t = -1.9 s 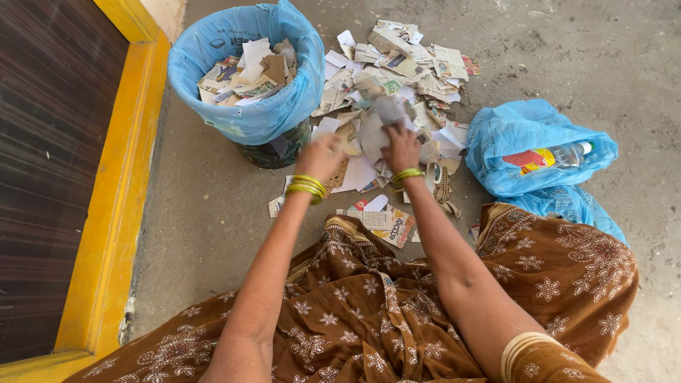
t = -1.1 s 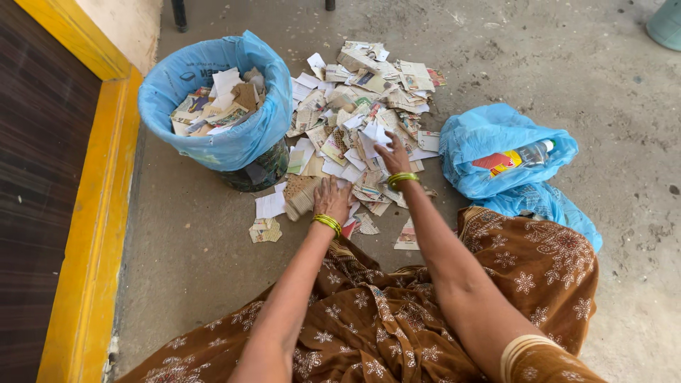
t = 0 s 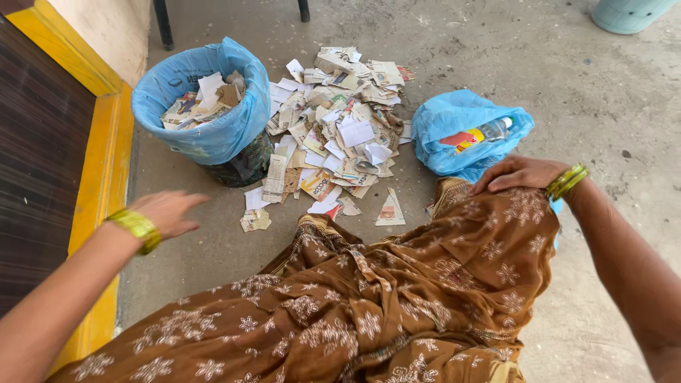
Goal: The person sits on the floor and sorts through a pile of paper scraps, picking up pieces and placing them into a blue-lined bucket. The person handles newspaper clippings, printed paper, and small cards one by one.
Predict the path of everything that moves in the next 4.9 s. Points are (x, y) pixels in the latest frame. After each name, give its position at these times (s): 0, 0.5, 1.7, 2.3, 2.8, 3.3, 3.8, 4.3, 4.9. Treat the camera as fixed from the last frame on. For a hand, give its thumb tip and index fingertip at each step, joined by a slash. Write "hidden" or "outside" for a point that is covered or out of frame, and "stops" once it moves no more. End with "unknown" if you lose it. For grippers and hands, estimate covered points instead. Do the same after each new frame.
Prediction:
left hand: (195, 229)/(206, 198) (236, 271)/(244, 234) (306, 97)/(278, 89) (328, 105)/(315, 101) (315, 135)/(309, 127) (172, 192)/(170, 170) (132, 220)/(120, 221) (290, 209)/(290, 207) (313, 137)/(309, 131)
right hand: (488, 189)/(474, 194) (497, 174)/(478, 182) (344, 88)/(359, 73) (340, 107)/(348, 95) (346, 133)/(337, 119) (326, 239)/(326, 243) (326, 213)/(321, 206) (354, 230)/(347, 231) (341, 118)/(343, 119)

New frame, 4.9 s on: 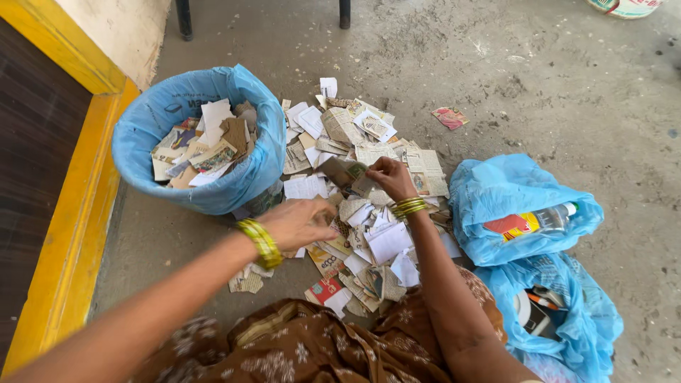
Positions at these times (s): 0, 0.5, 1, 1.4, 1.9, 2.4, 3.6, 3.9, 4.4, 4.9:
green and brown picture clipping: (347, 173) (355, 177) (346, 184) (357, 169) (347, 172) (349, 174) (224, 145) (224, 145) (224, 145) hidden
newspaper scrap with plain text: hidden hidden hidden hidden hidden hidden (340, 171) (346, 179) (276, 140) (231, 143)
left hand: (334, 237)/(329, 214) (346, 173)/(346, 175) (333, 171)/(335, 168) (360, 186)/(344, 162) (334, 177)/(340, 177) (337, 174)/(339, 175) (341, 170)/(327, 148) (339, 176)/(337, 174) (265, 139)/(264, 139) (234, 135)/(222, 115)
right hand: (369, 174)/(371, 175) (377, 157)/(375, 151) (351, 172)/(352, 172) (362, 163)/(362, 168) (351, 174)/(354, 173) (355, 171)/(360, 174) (343, 180)/(343, 177) (347, 170)/(348, 166) (352, 166)/(350, 165) (340, 191)/(338, 188)

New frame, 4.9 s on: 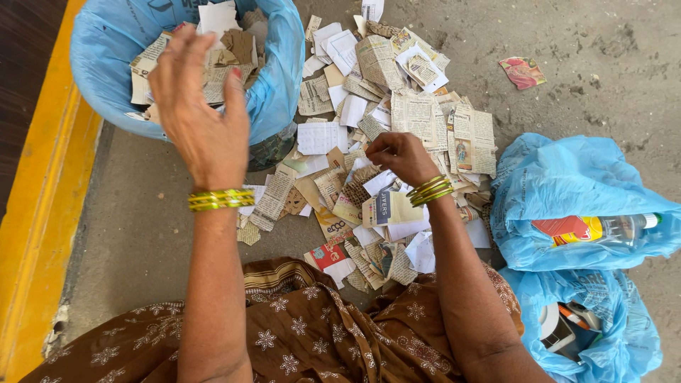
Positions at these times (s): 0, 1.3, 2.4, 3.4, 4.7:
brown honeycomb paper piece: (361, 183) (368, 152) (218, 52) stops
left hand: (233, 72)/(212, 38) (356, 141)/(352, 134) (322, 108)/(322, 87) (343, 155)/(342, 140) (323, 142)/(333, 149)
right hand: (371, 158)/(369, 153) (379, 138)/(378, 135) (361, 187)/(339, 183) (343, 208)/(339, 193) (360, 142)/(364, 148)

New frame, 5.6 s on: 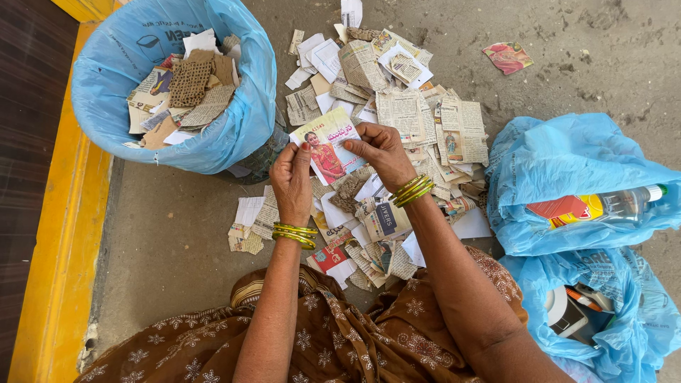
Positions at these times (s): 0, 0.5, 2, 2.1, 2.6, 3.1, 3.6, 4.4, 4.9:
card with woman in red sari: (331, 146) (332, 147) (330, 158) (330, 157) (330, 157) (295, 135) (180, 104) (211, 110) (211, 110)
left hand: (305, 144)/(312, 163) (302, 143)/(310, 166) (302, 141)/(307, 153) (305, 143)/(306, 151) (304, 142)/(305, 149) (265, 126)/(269, 133) (154, 105)/(110, 78) (357, 192)/(346, 175) (353, 199)/(342, 189)
right hand: (345, 145)/(346, 146) (347, 148)/(356, 156) (343, 171)/(337, 162) (343, 171)/(338, 161) (344, 169)/(338, 158) (351, 156)/(347, 158) (347, 163)/(343, 162) (469, 369)/(457, 354) (498, 356)/(488, 345)

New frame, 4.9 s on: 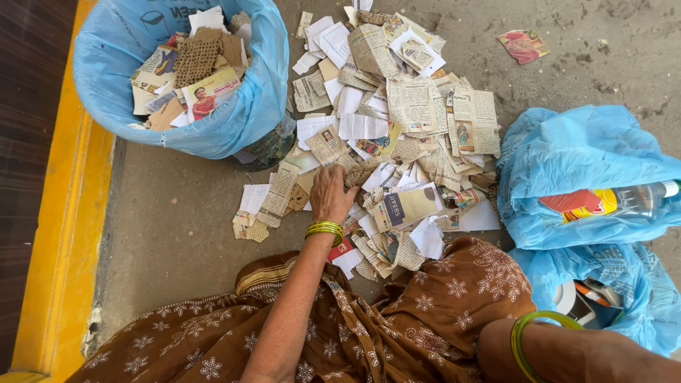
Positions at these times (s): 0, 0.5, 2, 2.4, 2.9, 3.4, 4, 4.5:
crumpled brown honeycomb paper: (359, 174) (346, 145) (171, 62) stops
white paper slip: hidden hidden hidden (317, 128) (346, 166) (342, 167) (324, 137) (333, 129)
newspaper clipping with small portrait: hidden hidden hidden hidden (346, 117) (349, 132) (339, 150) (347, 144)
left hand: (354, 188)/(343, 179) (333, 160)/(326, 160) (344, 157)/(327, 118) (305, 153)/(306, 150) (336, 146)/(339, 147) (329, 150)/(326, 141) (322, 143)/(308, 124) (328, 141)/(313, 122)
right hand: (508, 356)/(498, 344) (392, 120)/(389, 99) (354, 148)/(348, 143) (360, 149)/(355, 141) (370, 118)/(362, 116) (361, 131)/(359, 128) (364, 134)/(350, 129) (361, 132)/(356, 125)

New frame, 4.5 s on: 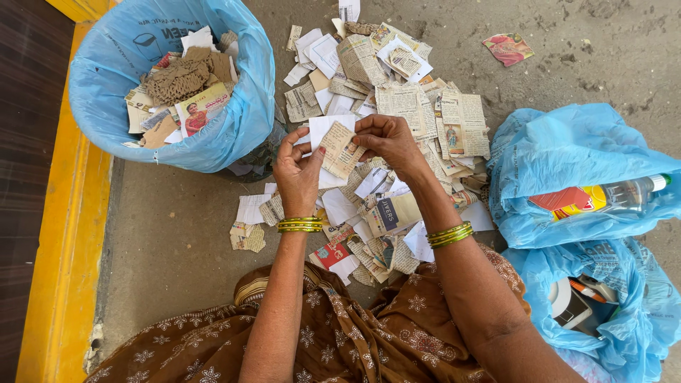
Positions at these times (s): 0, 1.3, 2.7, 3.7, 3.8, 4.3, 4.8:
white paper slip: (328, 136) (194, 77) stops
newspaper clipping with small portrait: (342, 150) (200, 97) (200, 97) (200, 97) (200, 97) hidden hidden
newspaper clipping with red headline: hidden hidden (314, 140) (339, 153) (339, 143) (192, 81) (194, 91)
yellow illustrated clipping: hidden hidden hidden hidden hidden (360, 149) (362, 134)
left hand: (324, 148)/(308, 131) (332, 173)/(325, 152) (300, 143)/(302, 144) (322, 153)/(318, 151) (315, 145)/(312, 142) (160, 93)/(104, 51) (337, 145)/(328, 120)
right hand: (355, 138)/(350, 132) (357, 134)/(351, 132) (351, 155)/(347, 143) (343, 156)/(337, 148) (351, 143)/(341, 137) (374, 133)/(377, 123) (372, 135)/(369, 116)

